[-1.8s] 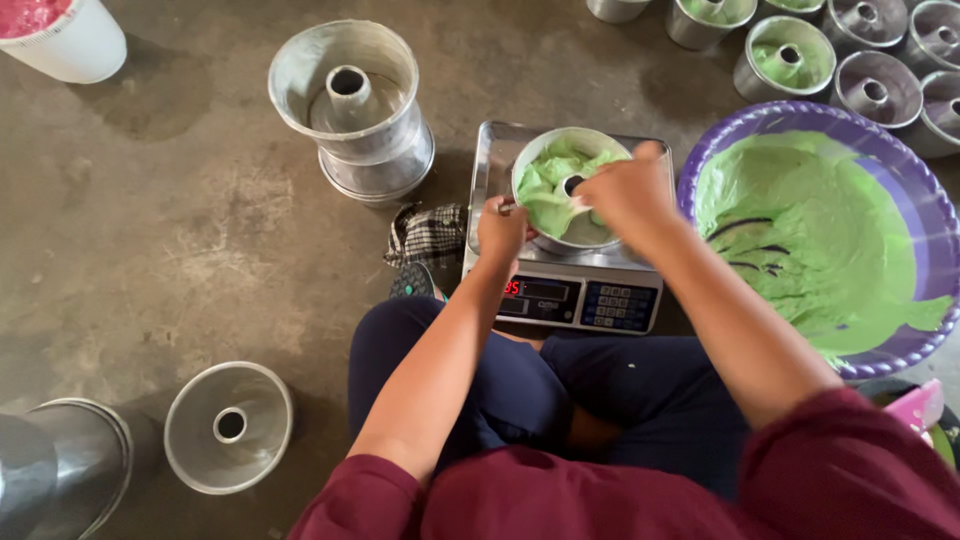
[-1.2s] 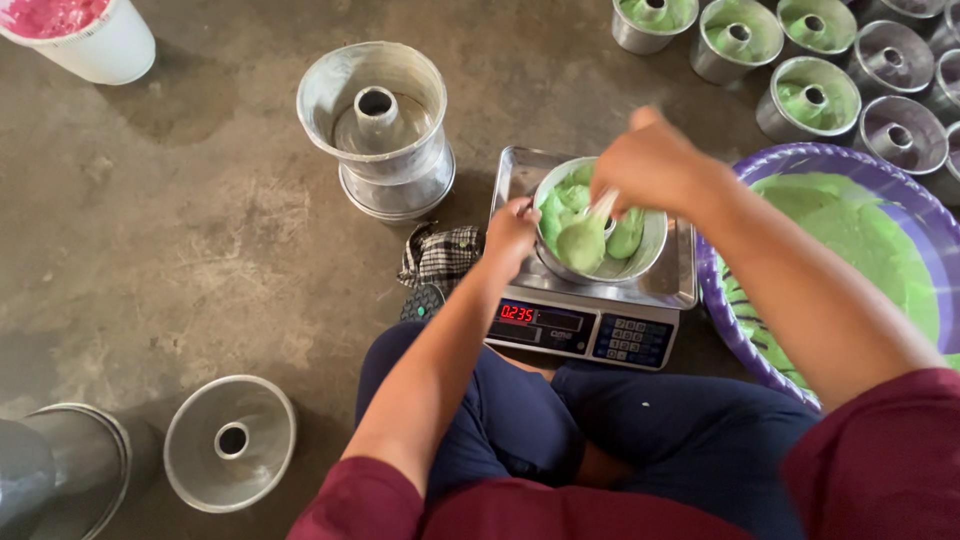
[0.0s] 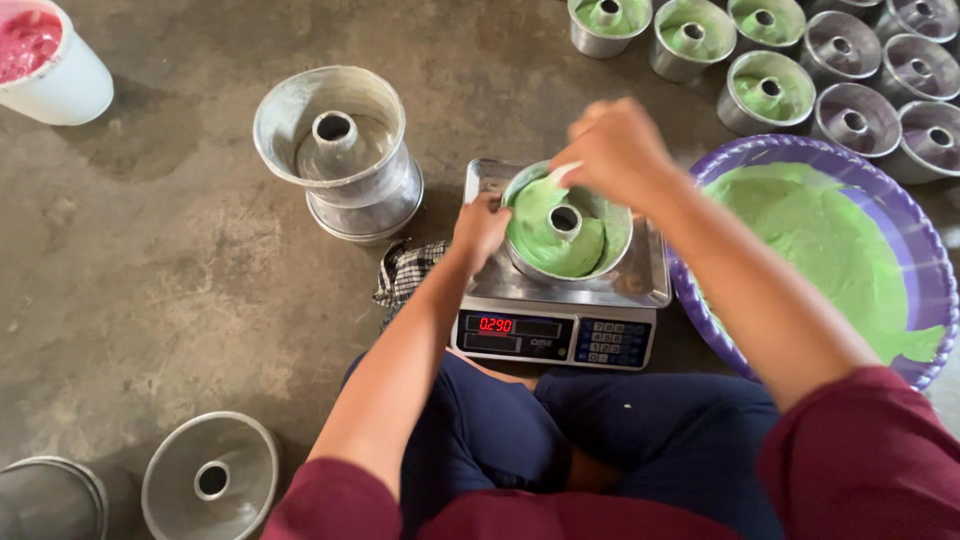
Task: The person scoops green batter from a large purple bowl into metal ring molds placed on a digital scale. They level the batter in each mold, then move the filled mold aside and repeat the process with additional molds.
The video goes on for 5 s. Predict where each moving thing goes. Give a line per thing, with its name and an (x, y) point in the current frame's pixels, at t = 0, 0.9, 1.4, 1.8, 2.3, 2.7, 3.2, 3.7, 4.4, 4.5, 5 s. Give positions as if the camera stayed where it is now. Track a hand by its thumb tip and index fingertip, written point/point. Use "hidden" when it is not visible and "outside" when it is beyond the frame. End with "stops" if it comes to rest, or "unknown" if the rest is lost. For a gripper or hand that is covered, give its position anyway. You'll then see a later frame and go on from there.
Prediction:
white plastic spoon: (552, 186) (586, 179) (623, 141) (579, 150) (658, 133) (651, 144) (712, 187) (840, 274) (725, 267) (716, 301) (738, 307)
metal ring mold: (567, 222) (552, 217) (442, 242) (125, 319) hidden hidden hidden hidden hidden hidden hidden
metal ring mold: (333, 132) (333, 132) (333, 132) (333, 132) (333, 132) (333, 117) (417, 90) (644, 284) (650, 280) (638, 277) (620, 266)
left hand: (508, 214)/(494, 204) (507, 239)/(487, 231) (379, 280)/(378, 266) (110, 371)/(112, 358) (221, 37)/(209, 28) (274, 104)/(273, 118) (362, 170)/(369, 167) (553, 284)/(566, 287) (547, 285)/(553, 283) (540, 283)/(544, 282) (532, 273)/(534, 270)
right hand: (570, 183)/(568, 171) (608, 188)/(610, 181) (653, 187)/(626, 194) (601, 191)/(578, 196) (668, 178)/(646, 183) (660, 188)/(637, 192) (701, 235)/(691, 236) (845, 300)/(848, 278) (765, 279)/(731, 263) (765, 310)/(741, 302) (779, 327)/(761, 320)

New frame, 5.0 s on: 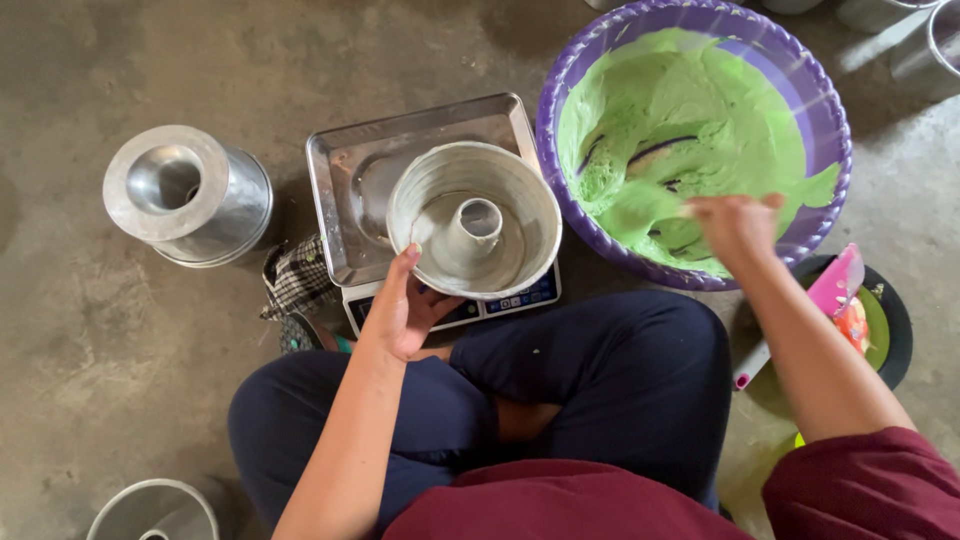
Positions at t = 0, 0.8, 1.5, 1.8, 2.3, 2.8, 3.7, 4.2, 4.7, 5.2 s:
white plastic spoon: (663, 207) (686, 63) (632, 149) (747, 107) (711, 211) (654, 198) (682, 201) (611, 187) (654, 106) (642, 117)
metal ring mold: (474, 220) (576, 207) (625, 208) (588, 196) (530, 182) (521, 165) (504, 175) (490, 181) (606, 173) (606, 177)
left hand: (411, 249)/(428, 241) (528, 215)/(517, 212) (578, 222)/(536, 200) (532, 217)/(533, 210) (451, 221)/(468, 221) (447, 226)/(445, 208) (437, 223)/(448, 219) (444, 232)/(438, 219) (563, 206)/(560, 206) (566, 223)/(534, 207)
right hand: (705, 214)/(688, 212) (713, 116)/(715, 95) (707, 141)/(694, 144) (765, 153)/(753, 152) (747, 217)/(742, 216) (701, 184)/(688, 183) (709, 196)/(693, 202) (635, 199)/(629, 203) (730, 107)/(721, 105) (717, 122)/(708, 119)

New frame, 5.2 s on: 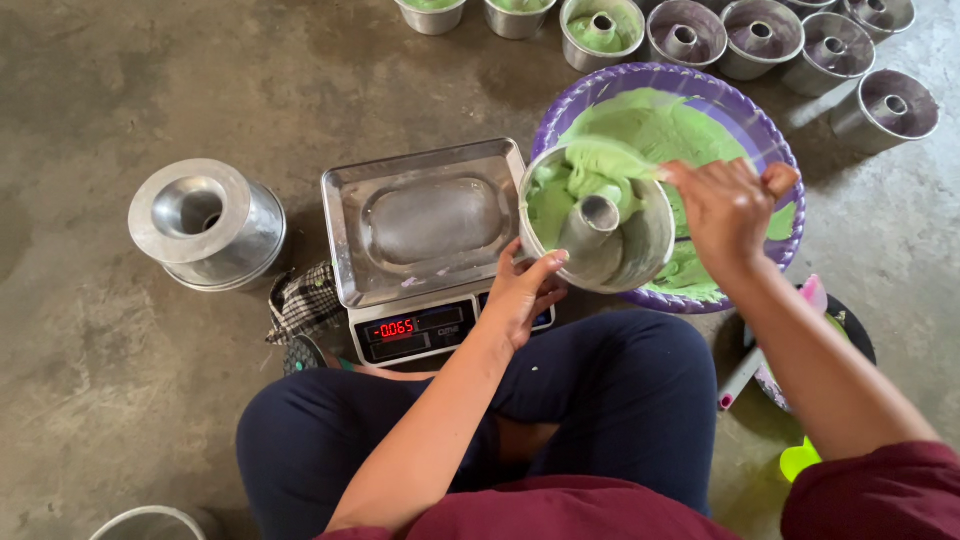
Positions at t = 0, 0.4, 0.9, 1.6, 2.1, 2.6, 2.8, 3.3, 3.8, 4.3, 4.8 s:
white plastic spoon: (622, 165) (652, 270) (597, 238) (563, 137) (496, 156) (701, 136) (672, 243) (649, 253) (429, 216) (488, 225) (662, 216)
metal ring mold: (595, 216) (555, 215) (504, 196) (511, 217) (432, 228) (430, 217) (430, 217) (430, 217) (420, 226) (403, 231) (403, 231)
left hand: (555, 257)/(524, 243) (498, 260)/(500, 252) (460, 257)/(462, 253) (511, 261)/(510, 256) (448, 256)/(444, 257) (529, 316)/(526, 299) (537, 303)/(534, 286) (505, 301)/(502, 287) (423, 268)/(418, 251) (462, 280)/(456, 263) (545, 291)/(546, 276)
right hand: (687, 172)/(680, 169) (676, 263)/(675, 252) (621, 245)/(613, 248) (616, 153)/(610, 146) (519, 185)/(512, 181) (710, 192)/(719, 186) (695, 249)/(705, 248) (675, 258)/(667, 247) (485, 214)/(468, 208) (532, 231)/(530, 227) (681, 225)/(688, 234)

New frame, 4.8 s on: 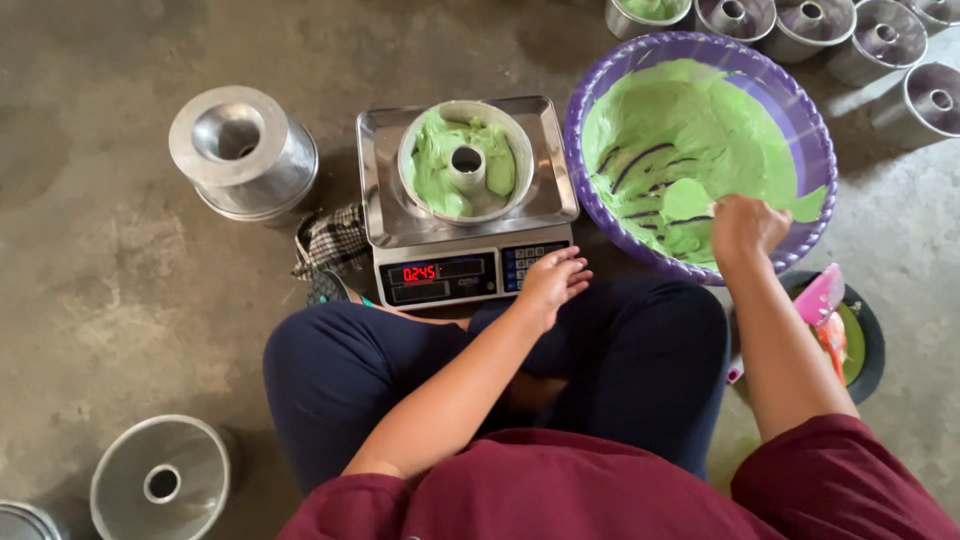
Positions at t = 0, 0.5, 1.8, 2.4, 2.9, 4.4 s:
white plastic spoon: (698, 204) (476, 187) (443, 170) (438, 143) (450, 130) (517, 162)
metal ring mold: (465, 160) (471, 171) (458, 165) (431, 161) stops
left hand: (575, 263)/(577, 250) (439, 199)/(437, 189) (435, 174)/(442, 165) (413, 177)/(406, 169) (408, 180)/(396, 172) (462, 206)/(454, 211)
right hand: (716, 214)/(721, 224) (507, 160)/(505, 167) (454, 162)/(449, 146) (462, 128)/(461, 123) (475, 121)/(477, 116) (543, 191)/(543, 170)

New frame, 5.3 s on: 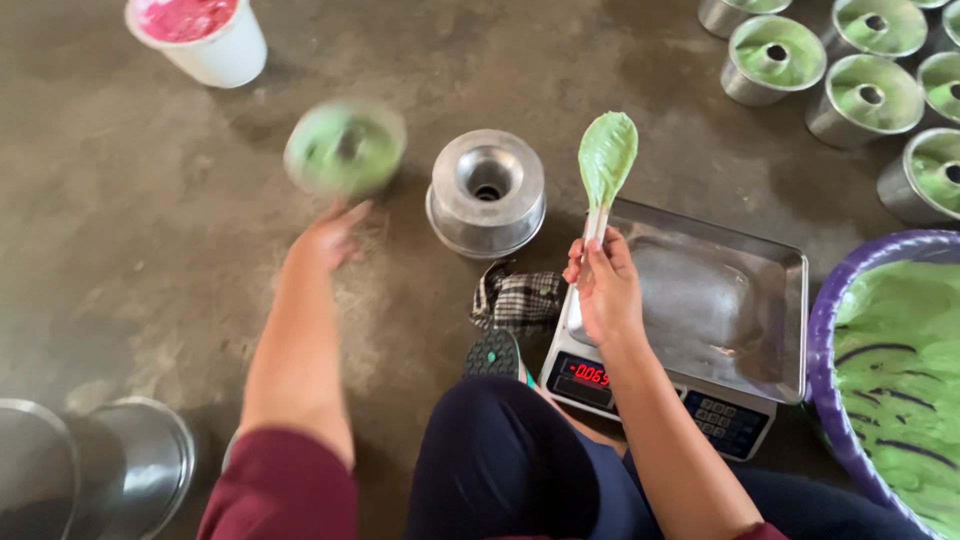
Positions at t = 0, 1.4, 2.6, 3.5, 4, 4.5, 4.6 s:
white plastic spoon: (602, 187) (833, 310) (839, 347) (815, 410) (844, 358) (783, 392) (774, 368)
metal ring mold: (486, 191) (658, 284) (765, 339) (736, 320) stops
left hand: (352, 208)/(335, 199) (599, 294)/(599, 294) (697, 340)/(690, 334) (670, 328)/(664, 323) (669, 327)/(659, 320) (674, 333)/(660, 317) (675, 332)/(658, 315)
right hand: (592, 244)/(589, 229) (818, 378)/(812, 356) (893, 377)/(866, 358) (843, 429)/(838, 423) (890, 414)/(873, 394) (805, 413)/(796, 404) (786, 388)/(774, 382)

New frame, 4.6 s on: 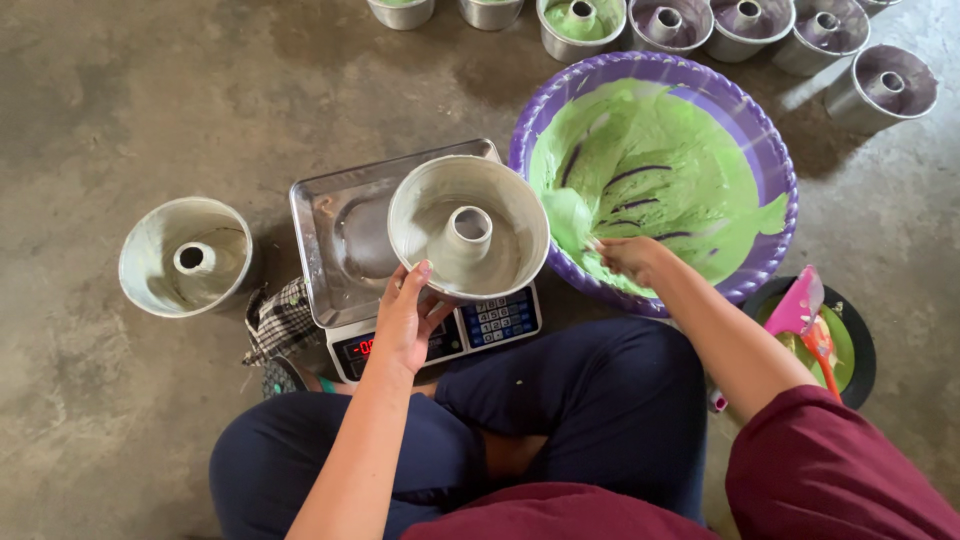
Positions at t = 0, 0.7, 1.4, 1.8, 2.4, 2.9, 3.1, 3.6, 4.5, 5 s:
white plastic spoon: (582, 235) (593, 162) (714, 143) (663, 167) (611, 191) (618, 240) (670, 225) (589, 195) (605, 166) (662, 266)
metal ring mold: (468, 228) (577, 226) (560, 226) (517, 217) (497, 223) (504, 216) (501, 217) (506, 219) (586, 216) (552, 210)
left hand: (424, 268)/(423, 256) (525, 243)/(512, 241) (507, 257)/(512, 252) (460, 258)/(473, 255) (438, 261)/(451, 254) (451, 258)/(457, 249) (453, 260)/(458, 250) (448, 258)/(457, 252) (555, 263)/(515, 243) (511, 264)/(502, 241)
right hand: (595, 247)/(589, 246) (689, 155)/(654, 143) (739, 179)/(731, 174) (752, 223)/(747, 218) (655, 200)/(629, 193) (654, 239)/(636, 233) (692, 232)/(680, 230) (608, 219)/(600, 225) (669, 172)/(651, 163) (688, 255)/(689, 255)

